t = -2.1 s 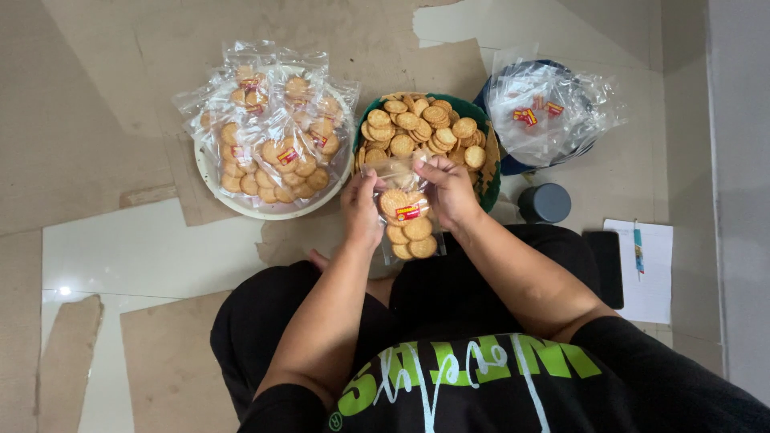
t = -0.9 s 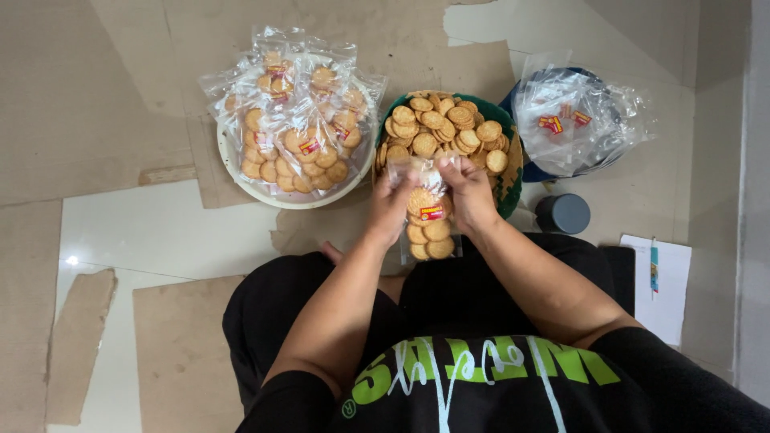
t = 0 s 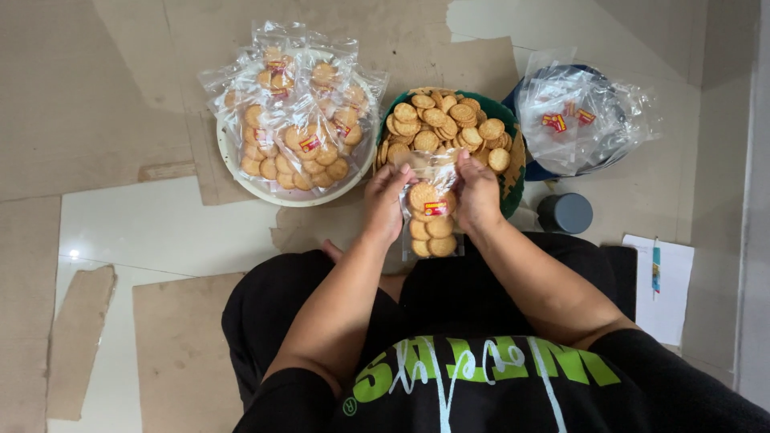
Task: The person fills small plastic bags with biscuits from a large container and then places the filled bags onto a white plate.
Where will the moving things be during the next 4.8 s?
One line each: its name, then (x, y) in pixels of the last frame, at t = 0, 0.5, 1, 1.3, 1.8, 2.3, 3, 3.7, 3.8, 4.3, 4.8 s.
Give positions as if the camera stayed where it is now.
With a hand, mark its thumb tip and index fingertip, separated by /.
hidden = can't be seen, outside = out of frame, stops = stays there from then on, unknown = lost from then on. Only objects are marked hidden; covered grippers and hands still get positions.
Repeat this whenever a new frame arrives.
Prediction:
clear bag filled with biscuits: (432, 210) (424, 194) (302, 143) (307, 145) (304, 143) (286, 140) (311, 106) (310, 87) (308, 89) (337, 86) (337, 86)
pile of bagged biscuits: (295, 111) (295, 111) (295, 111) (295, 111) (295, 111) (295, 111) (293, 52) (239, 59) (233, 64) (271, 63) (271, 63)
left hand: (406, 164)/(406, 177) (424, 206)/(420, 190) (306, 158)/(295, 147) (316, 166)/(287, 133) (324, 183)/(289, 128) (306, 182)/(267, 128) (337, 218)/(348, 193) (326, 210)/(327, 190) (317, 206)/(316, 182) (309, 213)/(305, 187) (265, 234)/(255, 239)
right hand: (465, 145)/(452, 160) (469, 140)/(457, 152) (419, 215)/(417, 217) (420, 217)/(419, 222) (422, 215)/(421, 217) (506, 163)/(505, 161) (307, 154)/(310, 151) (307, 142)/(287, 131) (311, 142)/(298, 134) (458, 122)/(463, 111) (519, 133)/(561, 99)

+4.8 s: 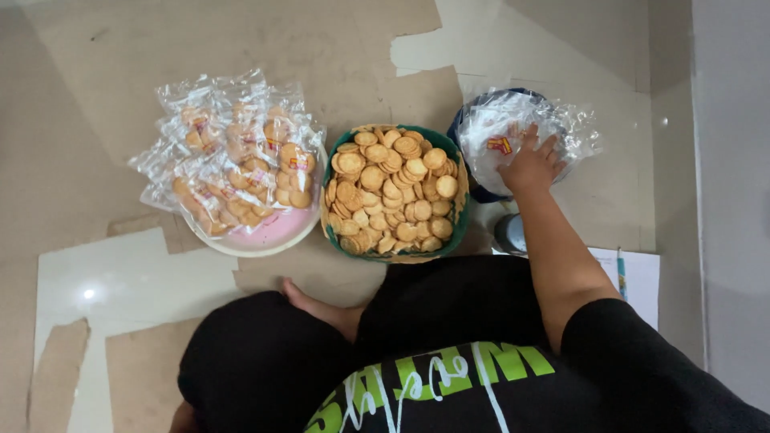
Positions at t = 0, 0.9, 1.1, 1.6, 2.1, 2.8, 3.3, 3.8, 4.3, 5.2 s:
clear plastic bag with red label: (502, 144) (475, 126) (465, 116) (425, 144) (371, 198) (340, 232) (354, 234) (337, 238) (342, 226) (294, 191)
left hand: (254, 293)/(246, 296) (294, 315)/(269, 322) (299, 324)/(270, 331) (322, 366)/(299, 350) (357, 338)/(324, 321) (322, 154)/(379, 149) (356, 180)/(390, 174) (364, 224)/(382, 190) (331, 207)/(367, 185) (253, 168)/(304, 156)
right hand: (500, 165)/(537, 128) (487, 115)/(504, 103) (489, 99)/(490, 89) (465, 96)/(478, 52) (415, 128)/(405, 98) (393, 160)/(390, 150) (390, 195)/(393, 187) (374, 221)/(375, 210) (364, 186)/(383, 197) (357, 228)/(367, 225)

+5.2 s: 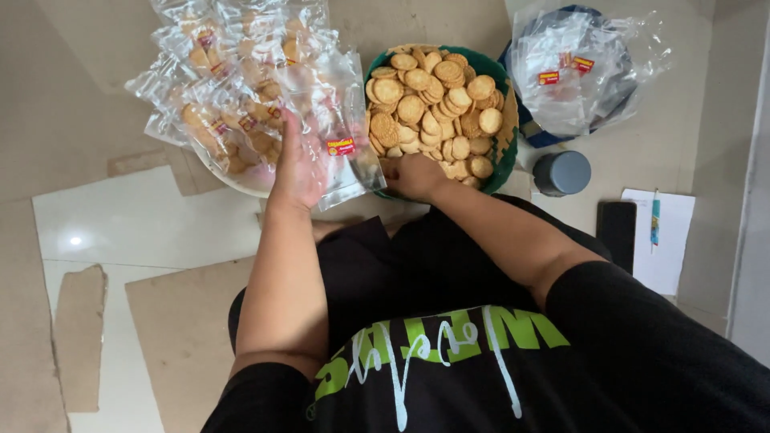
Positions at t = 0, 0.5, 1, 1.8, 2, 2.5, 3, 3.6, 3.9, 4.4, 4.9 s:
clear plastic bag with red label: (333, 135) (319, 140) (380, 177) (394, 127) (393, 113) (381, 112) (375, 121) (380, 127) stops
round golden biscuit: hidden (410, 149) (436, 99) (375, 152) (372, 136) (351, 131) (348, 137) (352, 141) stops
round golden biscuit: hidden hidden hidden hidden hidden hidden (448, 96) (460, 91) (449, 103) (464, 86) (444, 98)
left hand: (281, 112)/(334, 101) (262, 118)/(318, 109) (349, 147)/(395, 152) (295, 135)/(371, 122) (381, 163)/(385, 141) (355, 140)/(360, 143) (354, 148)/(349, 149) (357, 155)/(354, 151) (362, 151)/(359, 148) stops
right hand: (385, 184)/(395, 181) (421, 145)/(408, 132) (446, 104)/(455, 84) (436, 118)/(449, 117) (437, 106)/(449, 111) (423, 157)/(452, 141) (451, 100)/(462, 93) (471, 91)/(479, 75) (455, 102)/(455, 84) (468, 88)/(465, 88) (448, 101)/(447, 101)

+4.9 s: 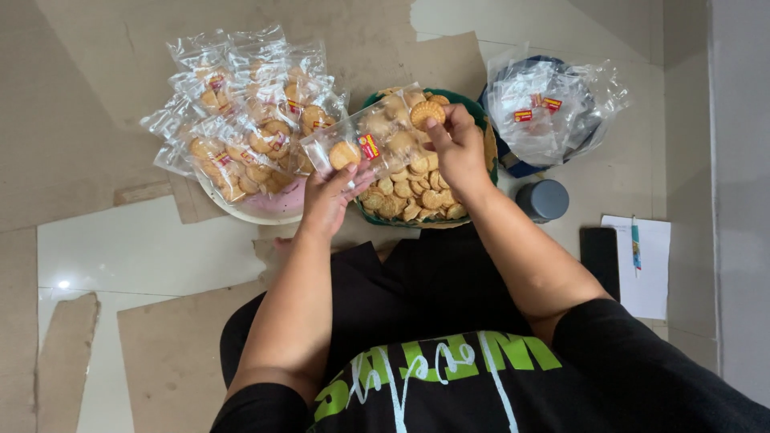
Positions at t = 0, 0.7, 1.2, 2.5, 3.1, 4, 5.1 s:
round golden biscuit: (427, 115) (432, 112) (438, 106) (412, 139) (398, 152) (378, 162) (366, 157)
left hand: (352, 166)/(348, 161) (350, 162)/(349, 162) (344, 166)/(346, 166) (356, 174)/(350, 165) (357, 169)/(354, 158) (353, 168)/(351, 164) (336, 156)/(347, 162)
right hand: (431, 118)/(430, 118) (436, 116)/(436, 113) (443, 115)/(437, 104) (420, 155)/(413, 116) (410, 162)/(412, 138) (400, 166)/(388, 148) (393, 164)/(389, 152)

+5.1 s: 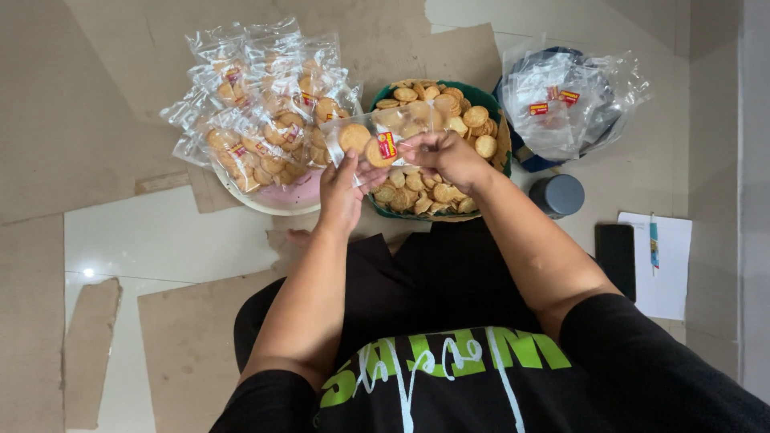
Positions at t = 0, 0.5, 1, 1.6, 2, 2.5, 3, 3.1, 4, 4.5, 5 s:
clear plastic bag with red label: (387, 141) (400, 167) (395, 183) (401, 132) (391, 135) (392, 141) (395, 135) (393, 137) (384, 149) (368, 132) (337, 124)
round golden biscuit: (354, 138) (369, 181) (375, 202) (366, 139) (355, 137) (357, 137) (359, 132) (358, 133) (358, 151) (339, 143) (310, 139)
round golden biscuit: (380, 152) (395, 181) (397, 197) (387, 151) (374, 152) (373, 154) (377, 151) (374, 153) (364, 168) (351, 158) (321, 156)
left hand: (350, 149)/(361, 156) (354, 157)/(367, 151) (402, 185)/(399, 179) (356, 138)/(357, 147) (352, 136)/(354, 136) (347, 131)/(351, 133) (357, 142)/(355, 124) (352, 141)/(355, 128) (364, 149)/(361, 144) (339, 145)/(349, 136) (302, 140)/(311, 140)
right hand: (407, 158)/(403, 147) (430, 171)/(413, 165) (408, 162)/(410, 162) (440, 116)/(434, 125) (414, 162)/(402, 146) (411, 171)/(403, 162) (400, 160)/(400, 148) (400, 164)/(398, 149) (403, 151)/(396, 147) (454, 98)/(445, 89) (462, 174)/(463, 175)

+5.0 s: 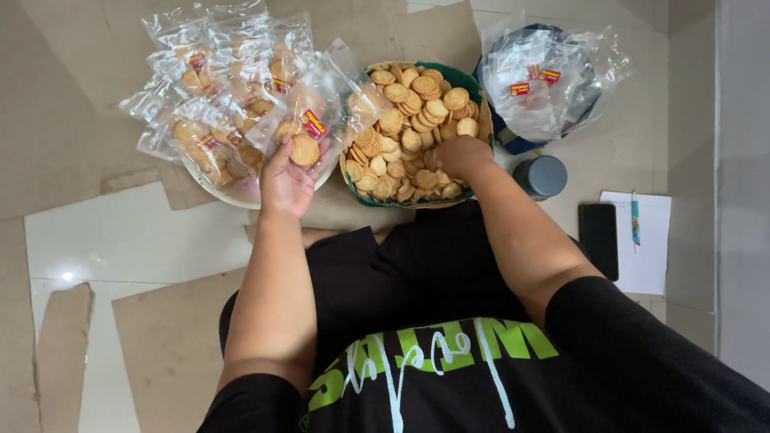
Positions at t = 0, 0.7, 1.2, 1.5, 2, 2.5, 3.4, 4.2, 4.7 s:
clear plastic bag with red label: (318, 117) (338, 130) (342, 136) (342, 136) (350, 142) (357, 141) (370, 127) (374, 136) (370, 133)
round golden biscuit: (290, 133) (308, 141) (313, 145) (313, 145) (321, 148) (332, 147) (343, 137) (347, 149) (342, 150)
round golden biscuit: (303, 150) (320, 158) (323, 162) (323, 162) (330, 165) (339, 165) (351, 155) (358, 164) (356, 165)
round golden biscuit: hidden hidden (423, 100) (413, 111) (407, 121) (381, 143) (374, 130) (376, 140) (364, 131)
left hand: (282, 134)/(292, 134) (308, 136)/(309, 138) (323, 146)/(315, 136) (322, 147)/(314, 134) (332, 149)/(325, 141) (331, 140)/(333, 137) (357, 149)/(347, 140) (358, 146)/(358, 145) (360, 150)/(357, 149)
right hand: (448, 163)/(449, 164) (458, 157)/(462, 160) (428, 105)/(440, 88) (417, 112)/(423, 93) (411, 120)/(424, 102) (395, 153)/(386, 119) (380, 146)/(389, 123) (390, 146)/(394, 135) (382, 142)/(379, 125)

